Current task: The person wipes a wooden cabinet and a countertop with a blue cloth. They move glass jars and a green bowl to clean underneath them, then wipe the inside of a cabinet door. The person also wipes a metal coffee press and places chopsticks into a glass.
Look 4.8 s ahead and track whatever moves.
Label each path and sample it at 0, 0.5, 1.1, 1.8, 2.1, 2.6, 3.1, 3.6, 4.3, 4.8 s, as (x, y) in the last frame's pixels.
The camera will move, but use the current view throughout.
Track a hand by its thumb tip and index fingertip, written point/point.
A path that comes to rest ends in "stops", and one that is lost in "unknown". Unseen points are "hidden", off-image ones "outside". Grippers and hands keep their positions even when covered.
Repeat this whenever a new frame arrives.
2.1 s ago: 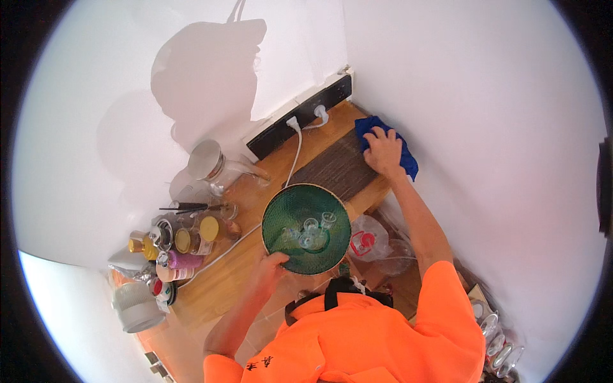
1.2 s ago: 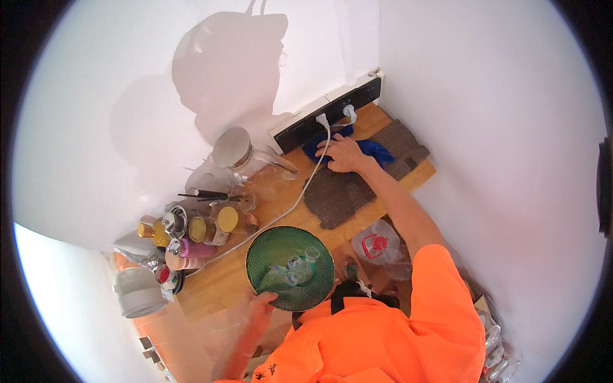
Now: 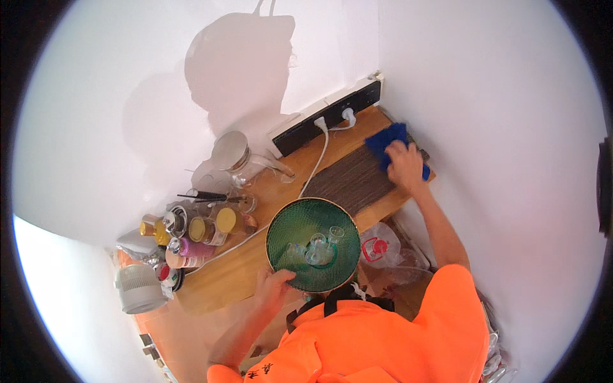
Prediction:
blue cloth: (394, 147) (400, 272) (391, 288) (365, 258) (320, 243) (314, 237) (313, 236) (301, 238) (277, 183) (293, 174)
green glass bowl with small glasses: (313, 244) (369, 170) (378, 157) stops
glass pitcher with steel lid: (245, 163) (245, 163) (245, 163) (245, 163) (245, 163) (245, 163) (248, 170) (250, 187) (202, 332) (198, 330)
left hand: (291, 272)/(293, 257) (345, 196)/(346, 180) (360, 182)/(358, 167) (338, 209)/(333, 195) (276, 256)/(278, 248) (288, 164)/(286, 154) (267, 166)/(278, 184) (242, 212)/(243, 241) (178, 378)/outside (189, 376)/(190, 381)
right hand: (393, 164)/(389, 153) (413, 276)/(403, 260) (402, 291)/(394, 274) (381, 263)/(375, 241) (336, 253)/(327, 235) (304, 252)/(293, 243) (302, 256)/(291, 245) (300, 247)/(290, 235) (268, 198)/(263, 182) (285, 184)/(287, 170)

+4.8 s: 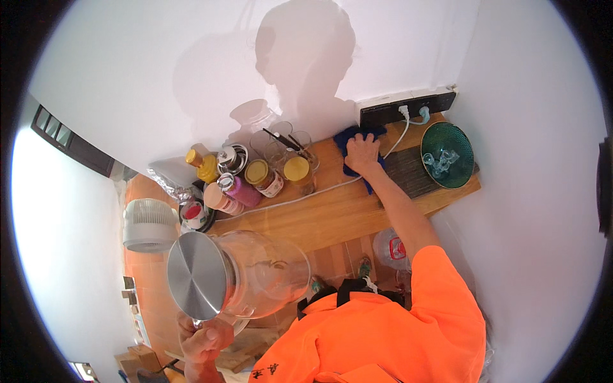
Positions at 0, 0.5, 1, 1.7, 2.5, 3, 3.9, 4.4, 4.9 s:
blue cloth: (360, 150) (349, 155) (390, 188) (408, 269) (408, 262) (402, 257) (293, 226) (269, 229) (269, 229)
glass pitcher with steel lid: (241, 275) (247, 273) (315, 193) (356, 133) (344, 131) (344, 126) (326, 136) stops
bundle of dark chopsticks and utensils: (287, 144) (287, 144) (287, 144) (287, 144) (287, 144) (287, 144) (287, 144) (287, 144) (302, 136)
left hand: (209, 331)/(203, 337) (219, 327)/(216, 342) (288, 245)/(276, 270) (352, 141)/(343, 165) (354, 140)/(349, 160) (360, 134)/(362, 154) (277, 238)/(281, 235) (277, 240)/(275, 232) (279, 239)/(276, 231)
right hand: (350, 157)/(355, 145) (341, 165)/(343, 154) (405, 190)/(402, 167) (419, 274)/(413, 254) (420, 269)/(413, 250) (415, 264)/(407, 243) (283, 242)/(277, 231) (316, 173)/(321, 154) (302, 137)/(305, 123)

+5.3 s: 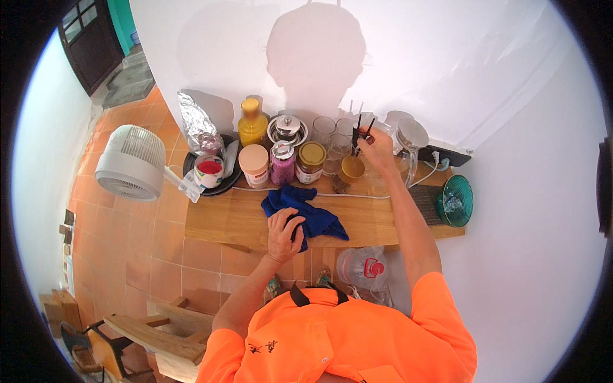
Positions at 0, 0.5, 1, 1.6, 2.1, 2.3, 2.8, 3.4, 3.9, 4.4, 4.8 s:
bundle of dark chopsticks and utensils: (359, 137) (363, 134) (382, 117) (401, 141) (353, 177) (299, 193) (261, 216) (303, 225) (359, 234) (371, 238) (378, 228)
left hand: (299, 227)/(302, 219) (299, 228)/(301, 219) (300, 228)/(301, 218) (311, 200)/(306, 183) (350, 196)/(345, 186) (317, 200)/(318, 200) (282, 215)/(286, 225) (311, 220)/(320, 231) (363, 238)/(362, 258) (370, 239)/(372, 262) (362, 224)/(382, 241)
right hand: (356, 140)/(360, 131) (353, 136)/(359, 134) (378, 112)/(382, 108) (420, 123)/(412, 120) (344, 179)/(339, 172) (341, 186)/(335, 169) (372, 158)/(371, 151) (345, 182)/(332, 178) (354, 219)/(349, 223) (369, 218)/(366, 232) (379, 199)/(374, 214)

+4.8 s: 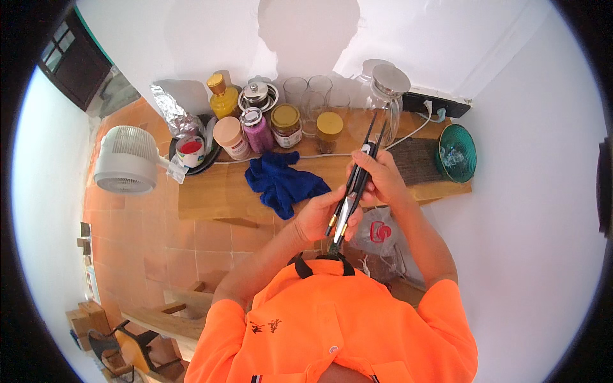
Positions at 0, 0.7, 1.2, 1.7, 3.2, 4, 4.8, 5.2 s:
bundle of dark chopsticks and utensils: (355, 185) (313, 184) (330, 186) (373, 131) (406, 126) (381, 76) (344, 90) (338, 96)
left hand: (341, 183)/(365, 200) (334, 200)/(328, 207) (320, 197)/(334, 203) (312, 166)/(334, 172) (321, 117)/(322, 110) (290, 162)/(293, 155) (273, 188)/(276, 183) (273, 191)/(275, 186)
right hand: (356, 153)/(354, 171) (297, 180)/(309, 186) (327, 166)/(328, 173) (364, 122)/(366, 128) (408, 121)/(407, 126) (364, 75)/(366, 76) (336, 88)/(344, 95) (332, 95)/(338, 98)

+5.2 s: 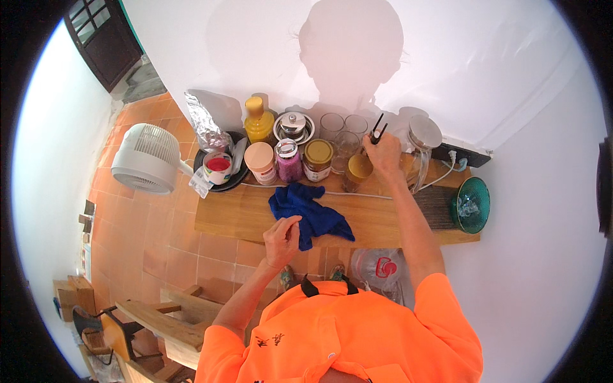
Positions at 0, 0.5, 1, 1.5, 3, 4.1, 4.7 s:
blue cloth: (308, 214) (308, 214) (308, 214) (308, 214) (271, 215) (221, 217) (344, 228)
left hand: (296, 222)/(300, 218) (296, 223)/(300, 219) (293, 225)/(296, 221) (252, 235)/(253, 230) (252, 253)/(253, 248) (224, 267)/(225, 261) (261, 246)/(262, 241)
right hand: (365, 136)/(370, 139) (362, 140)/(368, 139) (380, 152)/(390, 133) (289, 234)/(283, 209) (265, 235)/(254, 227) (218, 242)/(209, 240) (339, 238)/(332, 230)

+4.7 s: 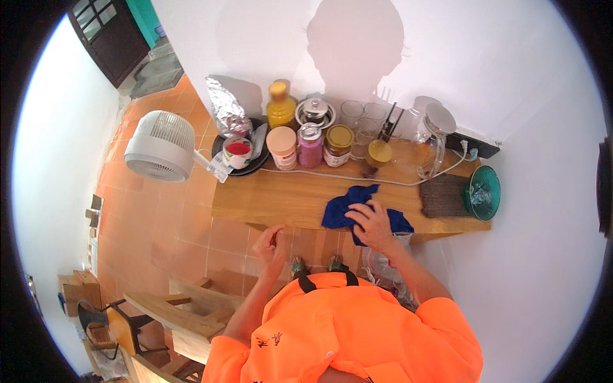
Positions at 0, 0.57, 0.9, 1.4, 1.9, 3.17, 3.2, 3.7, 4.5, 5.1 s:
blue cloth: (362, 214) (390, 233) (395, 242) (408, 246) (382, 203) (363, 211) (363, 209) (380, 205) stops
small glass jar with gold lid: (377, 157) (377, 157) (374, 157) (381, 159) hidden (285, 189) (279, 187) (266, 185) stops
left hand: (280, 232)/(281, 227) (355, 196)/(348, 181) (376, 172)/(356, 151) (387, 168)/(365, 148) (357, 200)/(360, 185) (304, 200)/(285, 182) (299, 197)/(281, 180) (283, 190)/(264, 177) (296, 226)/(271, 208) (337, 201)/(318, 174)
right hand: (357, 223)/(351, 215) (411, 218)/(401, 211) (416, 230)/(405, 220) (427, 241)/(417, 223) (380, 226)/(380, 211) (364, 212)/(363, 202) (366, 210)/(365, 199) (370, 195)/(367, 179) (331, 151)/(337, 127) (335, 162)/(339, 134)

